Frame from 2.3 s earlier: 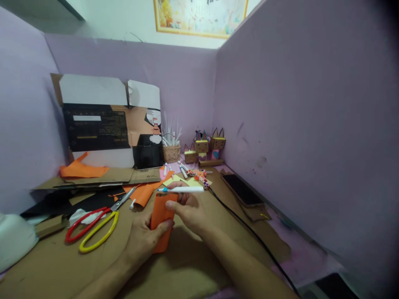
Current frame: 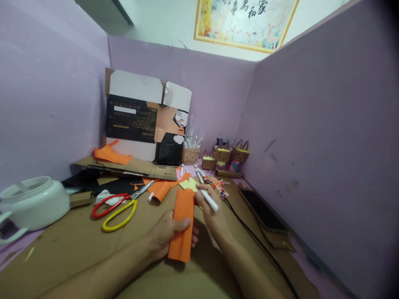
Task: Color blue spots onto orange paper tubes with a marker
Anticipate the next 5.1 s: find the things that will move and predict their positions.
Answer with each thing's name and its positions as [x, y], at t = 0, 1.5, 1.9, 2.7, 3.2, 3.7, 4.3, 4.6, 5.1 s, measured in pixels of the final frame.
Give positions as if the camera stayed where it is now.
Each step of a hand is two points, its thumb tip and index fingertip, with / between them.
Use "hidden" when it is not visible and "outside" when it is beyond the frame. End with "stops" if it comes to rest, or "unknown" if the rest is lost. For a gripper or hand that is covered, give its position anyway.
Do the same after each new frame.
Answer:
white marker with blue tip: [208, 199] [224, 206] [221, 208] [218, 206] [217, 206] [216, 206] [212, 206] [213, 206] [218, 202]
left hand: [196, 219]/[193, 222] [193, 215]/[188, 214] [192, 221]/[188, 213] [193, 221]/[190, 214] stops
right hand: [199, 192]/[199, 188] [211, 196]/[207, 200] [206, 199]/[203, 205] [204, 198]/[202, 203] [203, 198]/[201, 203] [203, 198]/[200, 202] [199, 199]/[196, 201] [200, 199]/[198, 205] [205, 194]/[202, 201]

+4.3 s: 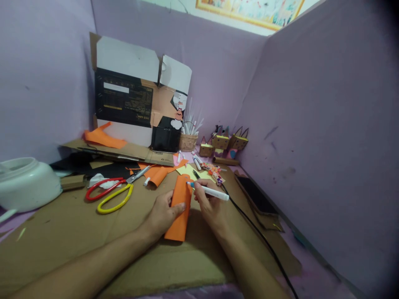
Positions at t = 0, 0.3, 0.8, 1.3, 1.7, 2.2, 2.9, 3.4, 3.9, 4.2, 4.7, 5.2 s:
orange paper tube: [179, 208] [179, 209] [179, 208] [179, 205] [184, 201] [179, 196] [181, 197] [181, 197] [182, 198] [182, 198] [185, 191] [179, 184]
white marker with blue tip: [209, 190] [210, 190] [215, 187] [212, 188] [209, 189] [217, 187] [211, 189] [207, 191] [216, 188] [215, 188] [206, 189] [218, 193]
right hand: [196, 184]/[193, 186] [197, 183]/[195, 189] [202, 179]/[199, 186] [199, 182]/[199, 177] [191, 190]/[198, 180] [205, 181]/[201, 187] [196, 185]/[195, 188] [193, 186]/[192, 191] [202, 181]/[200, 188] [204, 181]/[201, 184] [191, 191]/[198, 182] [207, 184]/[201, 185]

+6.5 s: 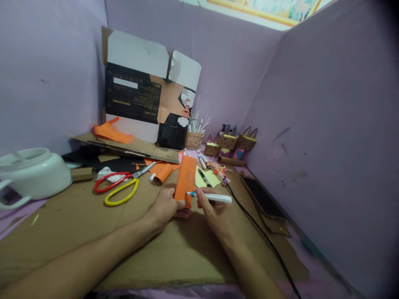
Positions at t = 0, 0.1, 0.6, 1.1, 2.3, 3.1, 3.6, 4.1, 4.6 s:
orange paper tube: [186, 183] [186, 183] [187, 183] [192, 186] [193, 203] [188, 204] [187, 206] [187, 206] [190, 207]
white marker with blue tip: [210, 197] [212, 196] [216, 194] [218, 187] [216, 187] [233, 192] [228, 191] [223, 190] [220, 187]
left hand: [189, 204]/[190, 197] [189, 203]/[190, 197] [191, 205]/[191, 197] [197, 208]/[192, 202] [202, 207]/[196, 205] [197, 203]/[191, 204] [195, 204]/[191, 205] [196, 204]/[190, 205] [200, 208]/[194, 208]
right hand: [198, 189]/[194, 193] [199, 189]/[196, 193] [203, 186]/[201, 191] [203, 183]/[210, 174] [196, 190]/[201, 178] [218, 183]/[215, 183] [214, 183]/[211, 185] [209, 184]/[207, 185] [205, 181]/[212, 177]

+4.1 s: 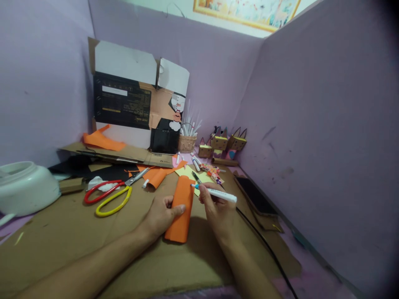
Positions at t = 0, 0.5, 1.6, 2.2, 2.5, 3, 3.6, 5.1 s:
orange paper tube: [180, 210] [183, 212] [184, 219] [182, 216] stops
white marker with blue tip: [214, 192] [212, 189] [209, 194] [225, 195] [217, 197] [213, 195] [210, 196] [214, 193]
left hand: [189, 208]/[184, 209] [193, 212]/[188, 212] [195, 212]/[191, 213] [191, 210]/[187, 210] stops
right hand: [201, 187]/[199, 188] [197, 184]/[203, 180] [190, 194]/[194, 186] [211, 186]/[207, 188] [200, 191]/[198, 192] [198, 191]/[196, 191] [194, 192]/[192, 189] [198, 187]/[197, 189]

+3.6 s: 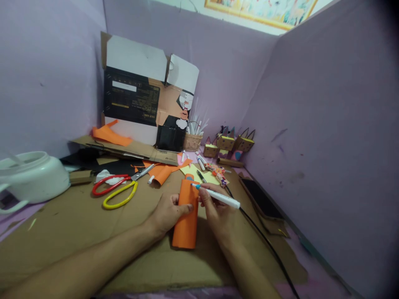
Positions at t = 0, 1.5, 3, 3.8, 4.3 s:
orange paper tube: [186, 214] [186, 215] [190, 202] stops
left hand: [197, 207]/[193, 207] [197, 208]/[193, 208] [198, 213]/[194, 209] [202, 214]/[196, 209] [197, 214]/[196, 209]
right hand: [201, 190]/[199, 187] [205, 186]/[203, 188] [208, 188]/[205, 194] [201, 191]/[198, 196] [210, 187]/[206, 195]

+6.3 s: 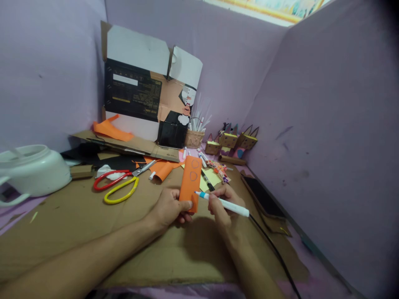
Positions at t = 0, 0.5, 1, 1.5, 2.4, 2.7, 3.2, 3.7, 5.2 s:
orange paper tube: [190, 184] [191, 185] [191, 185] [191, 185] [200, 194] [199, 190] [197, 192] [200, 199] [198, 200]
white marker with blue tip: [224, 203] [221, 201] [217, 202] [224, 200] [219, 187] [219, 188] [219, 188] [225, 187] [218, 188]
left hand: [196, 204]/[193, 205] [196, 206]/[193, 207] [196, 206]/[194, 206] [196, 207]/[194, 206] [199, 216]/[201, 219] [203, 209]/[204, 193] [201, 209]/[196, 206] unknown
right hand: [210, 194]/[212, 202] [208, 192]/[210, 198] [203, 194]/[203, 200] [211, 192]/[213, 199] [209, 192]/[204, 177] [203, 193]/[208, 174] [198, 192]/[204, 176] [209, 184]/[211, 179] [200, 188]/[202, 176]

